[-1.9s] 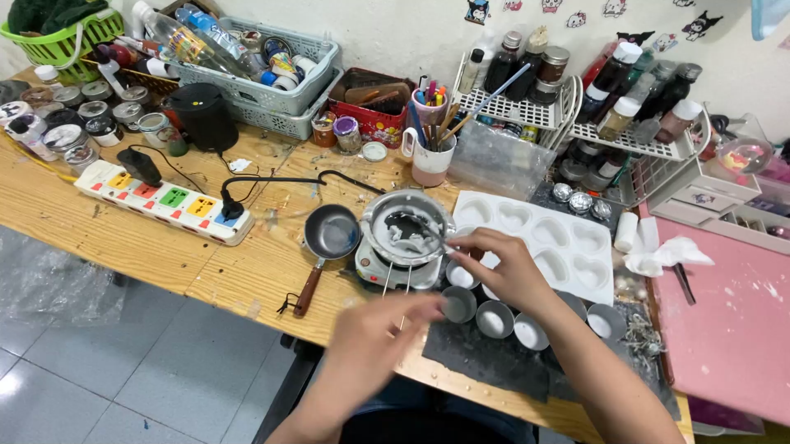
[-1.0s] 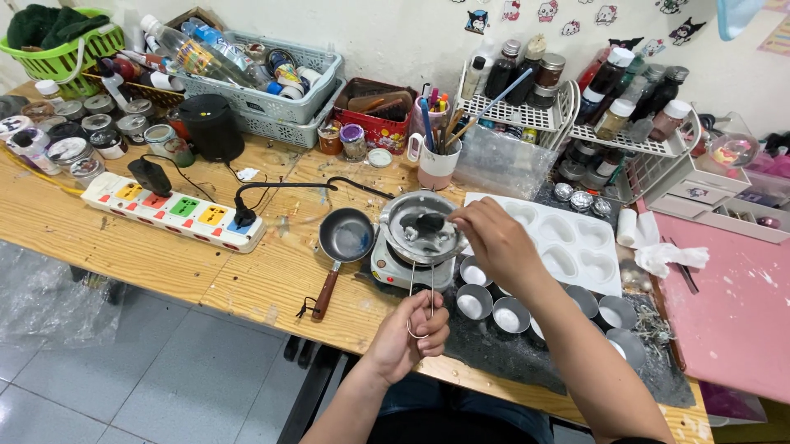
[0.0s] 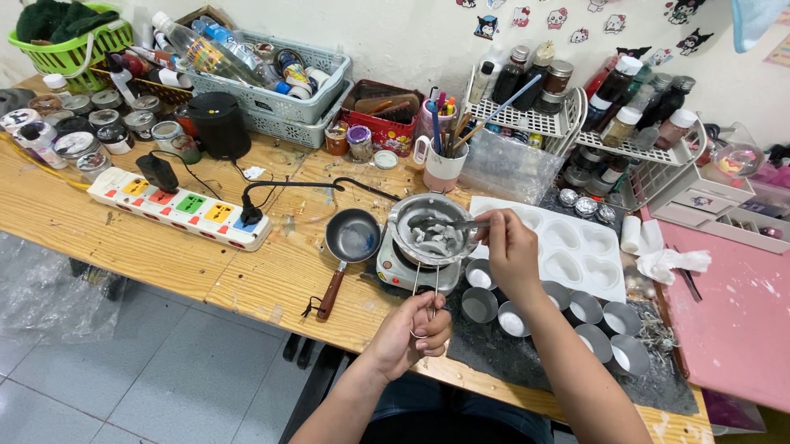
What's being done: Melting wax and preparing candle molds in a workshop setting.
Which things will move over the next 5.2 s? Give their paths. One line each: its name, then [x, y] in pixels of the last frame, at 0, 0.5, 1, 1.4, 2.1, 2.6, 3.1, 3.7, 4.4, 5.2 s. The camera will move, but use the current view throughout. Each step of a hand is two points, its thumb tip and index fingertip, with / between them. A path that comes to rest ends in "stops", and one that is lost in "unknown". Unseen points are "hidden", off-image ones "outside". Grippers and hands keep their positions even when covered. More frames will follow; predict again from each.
metal spoon: [444, 223] [452, 216] [459, 224] [454, 208] [460, 218] [458, 226] [456, 216] [461, 223] [441, 240] [438, 243]
right hand: [494, 215]/[480, 220] [483, 204]/[476, 207] [490, 206]/[475, 217] [498, 202]/[486, 207] [498, 201]/[484, 209] [491, 215]/[481, 219] [482, 220]/[479, 220] [493, 202]/[478, 212] [469, 235]/[465, 237] [452, 234]/[453, 236]

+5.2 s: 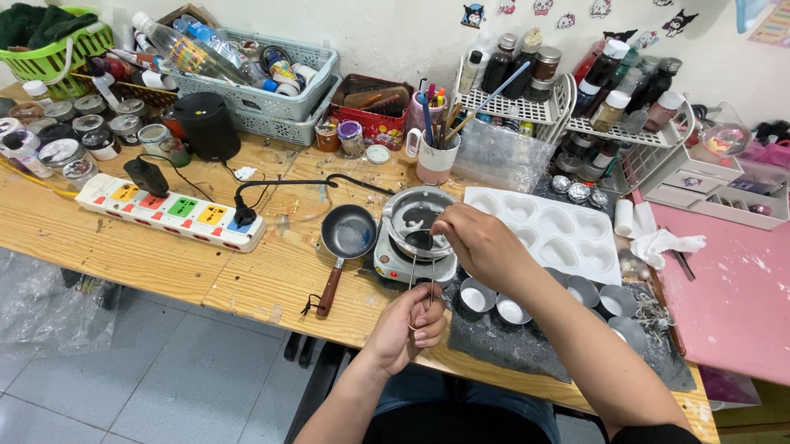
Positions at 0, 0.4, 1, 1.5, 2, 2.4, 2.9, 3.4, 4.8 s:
steel melting pot with wire handle: [422, 224] [424, 226] [424, 224] [429, 211] [439, 191] [440, 191] [428, 194] [425, 201] [419, 206]
metal spoon: [427, 237] [429, 242] [432, 239] [447, 218] [471, 167] [468, 181] [440, 186] [444, 170] [426, 205]
left hand: [424, 286]/[438, 295] [424, 287]/[439, 297] [425, 285]/[436, 296] [425, 276]/[438, 287] [426, 260]/[436, 268] [425, 248]/[439, 269] [430, 257]/[438, 270] [415, 250]/[433, 273] [411, 256]/[427, 281]
right hand: [440, 228]/[442, 229] [442, 240]/[443, 238] [453, 231]/[449, 234] [488, 186]/[473, 201] [499, 159]/[491, 166] [514, 171]/[498, 179] [459, 202]/[460, 196] [464, 188]/[458, 178] [442, 196]/[448, 196]

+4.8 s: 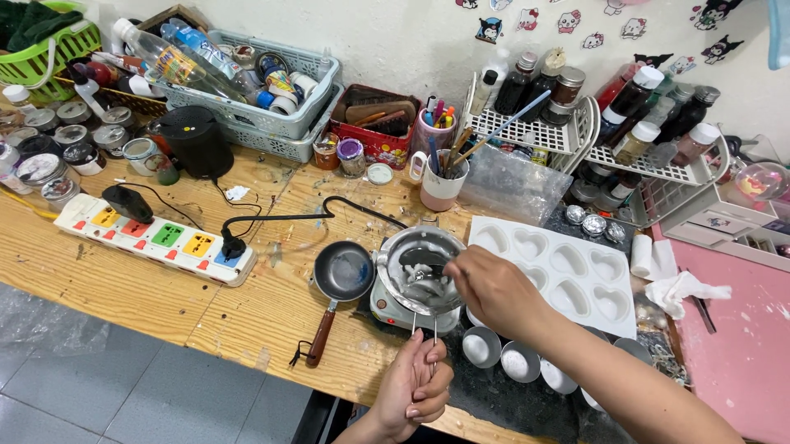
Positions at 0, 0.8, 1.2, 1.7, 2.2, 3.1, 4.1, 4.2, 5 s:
steel melting pot with wire handle: [425, 271] [431, 272] [441, 275] [440, 278] [437, 279] [442, 283] [436, 282] [431, 278] [424, 276]
metal spoon: [432, 282] [452, 263] [472, 266] [471, 273] [447, 275] [452, 263] [455, 265] [460, 268] [452, 273]
left hand: [415, 330]/[431, 361] [409, 329]/[419, 361] [393, 328]/[412, 339] [362, 303]/[366, 293] [381, 313]/[373, 282] [385, 313]/[374, 287] [384, 321]/[371, 297] [385, 322]/[370, 299] [381, 350]/[389, 322]
right hand: [451, 274]/[457, 273] [460, 267]/[469, 267] [489, 267]/[494, 268] [488, 288]/[486, 274] [463, 297]/[455, 276] [473, 258]/[466, 249] [478, 293]/[470, 279] [485, 278]/[478, 269] [484, 285]/[477, 280]

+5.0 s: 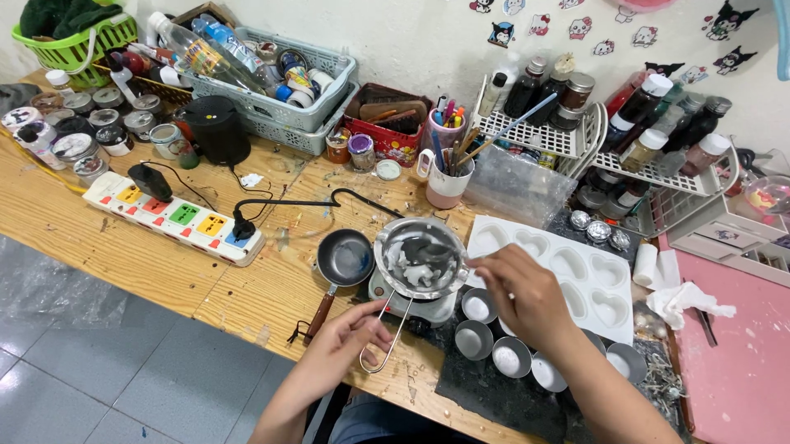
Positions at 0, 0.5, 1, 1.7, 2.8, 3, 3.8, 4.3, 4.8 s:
steel melting pot with wire handle: [421, 259] [424, 256] [423, 257] [420, 256] [425, 265] [426, 265] [424, 267] [420, 272] [423, 278]
metal spoon: [447, 257] [448, 251] [453, 254] [445, 272] [444, 274] [451, 272] [455, 254] [451, 261] [459, 262]
left hand: [376, 328]/[386, 304] [376, 311]/[380, 292] [385, 305]/[414, 307] [429, 316]/[441, 329] [421, 319]/[428, 331] [422, 319]/[428, 333] [416, 323]/[424, 339] [408, 326]/[410, 341] [406, 319]/[408, 333]
right hand: [476, 270]/[471, 264] [479, 257]/[471, 252] [476, 255]/[474, 251] [465, 272]/[468, 274] [477, 249]/[470, 260] [483, 240]/[474, 255] [483, 243]/[477, 245] [488, 251]/[482, 252] [499, 251]/[492, 252]

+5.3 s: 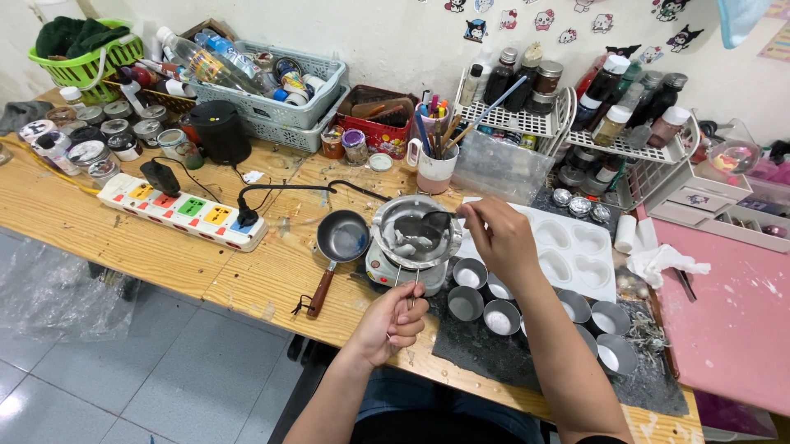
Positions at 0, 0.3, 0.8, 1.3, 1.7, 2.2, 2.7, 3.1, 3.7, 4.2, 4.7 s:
metal spoon: [446, 217] [444, 224] [433, 232] [426, 231] [429, 231] [427, 225] [433, 222] [437, 228] [440, 223] [426, 240] [418, 248]
left hand: [409, 283]/[416, 295] [412, 283]/[419, 293] [413, 282]/[421, 292] [414, 283]/[423, 293] [416, 283]/[425, 293] [410, 287]/[428, 291] [414, 294]/[434, 289] [416, 297]/[436, 293] stops
right hand: [464, 209]/[463, 210] [467, 202]/[457, 212] [445, 231]/[452, 232] [441, 232]/[440, 231] [443, 229]/[441, 226] [443, 229]/[446, 225] [451, 223]/[454, 221] [458, 221]/[457, 221] [471, 204]/[460, 210] [451, 236]/[449, 237] [441, 241]/[441, 243]

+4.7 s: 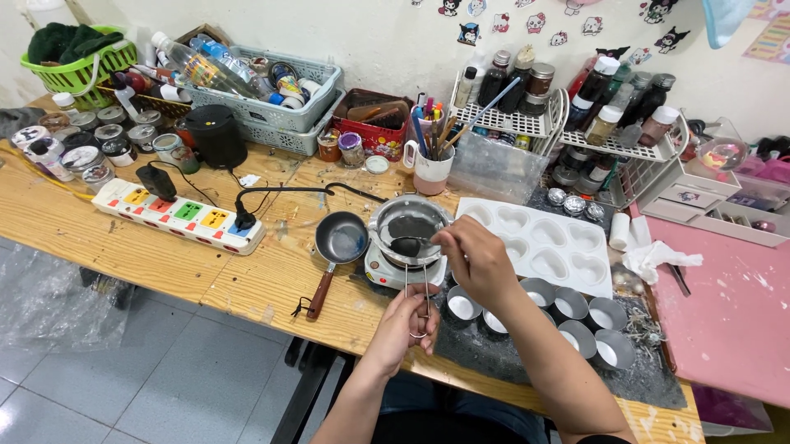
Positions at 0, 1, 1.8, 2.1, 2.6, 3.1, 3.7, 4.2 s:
metal spoon: [417, 244] [439, 221] [443, 223] [434, 234] [436, 221] [436, 223] [432, 224] [437, 229]
left hand: [417, 295]/[436, 292] [418, 295]/[436, 292] [419, 295]/[435, 291] [420, 294]/[437, 291] [421, 296]/[438, 292] [422, 299]/[437, 292] [447, 300]/[457, 292] [455, 297]/[464, 290]
right hand: [440, 237]/[439, 239] [468, 200]/[462, 209] [477, 196]/[470, 205] [471, 199]/[462, 212] [461, 207]/[457, 214] [453, 222]/[457, 220] [440, 233]/[450, 231] [451, 219]/[455, 220]

